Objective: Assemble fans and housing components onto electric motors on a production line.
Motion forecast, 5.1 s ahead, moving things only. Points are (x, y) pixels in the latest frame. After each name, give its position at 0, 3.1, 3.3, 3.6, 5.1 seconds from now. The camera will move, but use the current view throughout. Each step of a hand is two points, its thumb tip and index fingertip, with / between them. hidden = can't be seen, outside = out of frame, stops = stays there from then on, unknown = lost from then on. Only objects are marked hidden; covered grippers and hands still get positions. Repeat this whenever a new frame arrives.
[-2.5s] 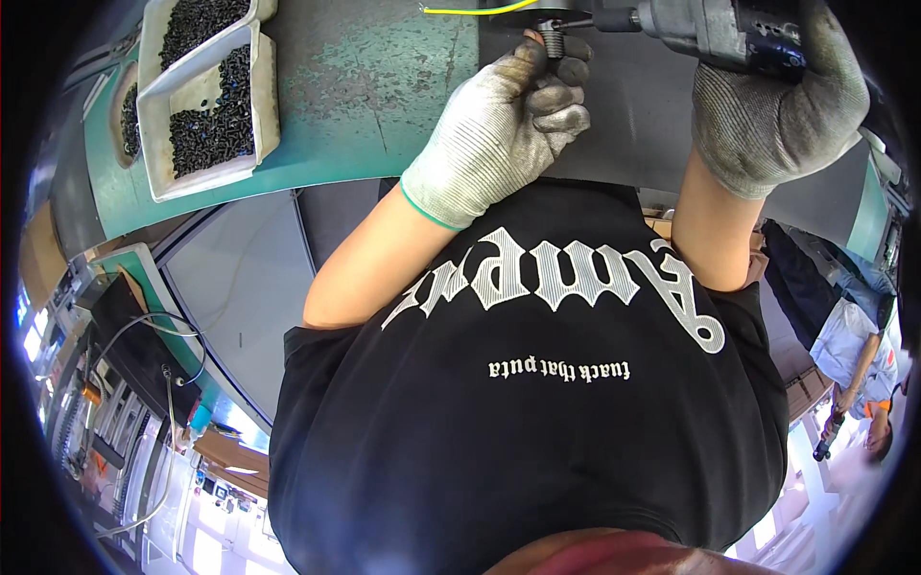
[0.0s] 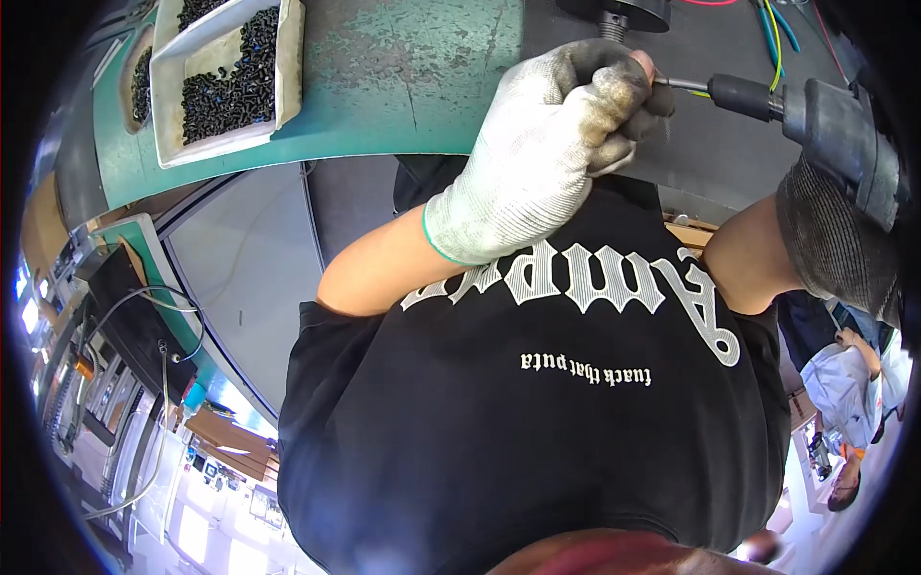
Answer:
black pneumatic screwdriver: (827, 129) hidden hidden hidden (878, 138)
blue-handled circlip pliers: (773, 20) (786, 50) (794, 63) (788, 43) hidden
grey electric motor with black fan and wires: (616, 10) (635, 29) (638, 36) outside outside
left hand: (627, 57)/(647, 87) (638, 78)/(645, 79) (602, 38)/(626, 58) (621, 54)/(644, 76) (117, 86)/(117, 81)

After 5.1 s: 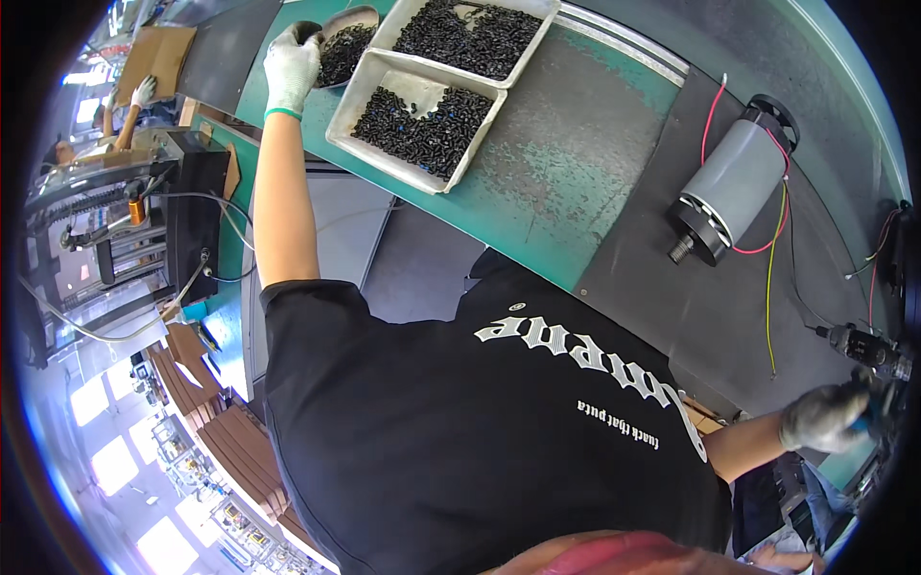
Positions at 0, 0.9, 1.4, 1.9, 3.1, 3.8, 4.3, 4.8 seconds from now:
blue-handled circlip pliers: (868, 410) (820, 313) (799, 319) (802, 308) hidden hidden hidden hidden
grey electric motor with black fan and wires: (734, 180) (734, 180) hidden hidden (686, 196) (632, 181) (636, 180) (641, 178)
left hand: (316, 32)/(318, 27) (457, 19)/(457, 8) (767, 251)/(783, 228) (790, 273)/(818, 267) (797, 99)/(795, 127) (705, 10)/(740, 46) unknown
right hand: (869, 403)/(878, 386) (799, 316)/(830, 299) (793, 342)/(828, 297) (797, 337)/(820, 301) (847, 239)/(845, 236) (797, 200)/(782, 176) (781, 195)/(761, 162) (805, 192)/(789, 149)

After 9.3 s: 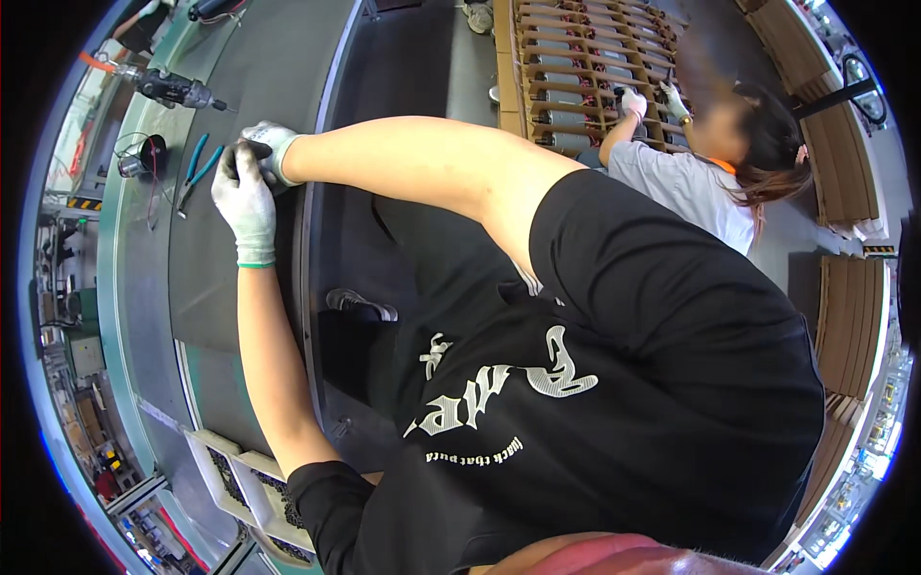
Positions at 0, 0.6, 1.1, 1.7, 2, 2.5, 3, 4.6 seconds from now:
left hand: (240, 141)/(257, 145) (264, 153)/(261, 143) (286, 151)/(283, 142) (128, 406)/(93, 327) (119, 406)/(81, 331) (82, 382)/(45, 315) (79, 373)/(45, 317) unknown
right hand: (254, 186)/(251, 173) (220, 142)/(229, 108) (240, 120)/(247, 90) (243, 118)/(248, 86) (241, 126)/(249, 93) stops

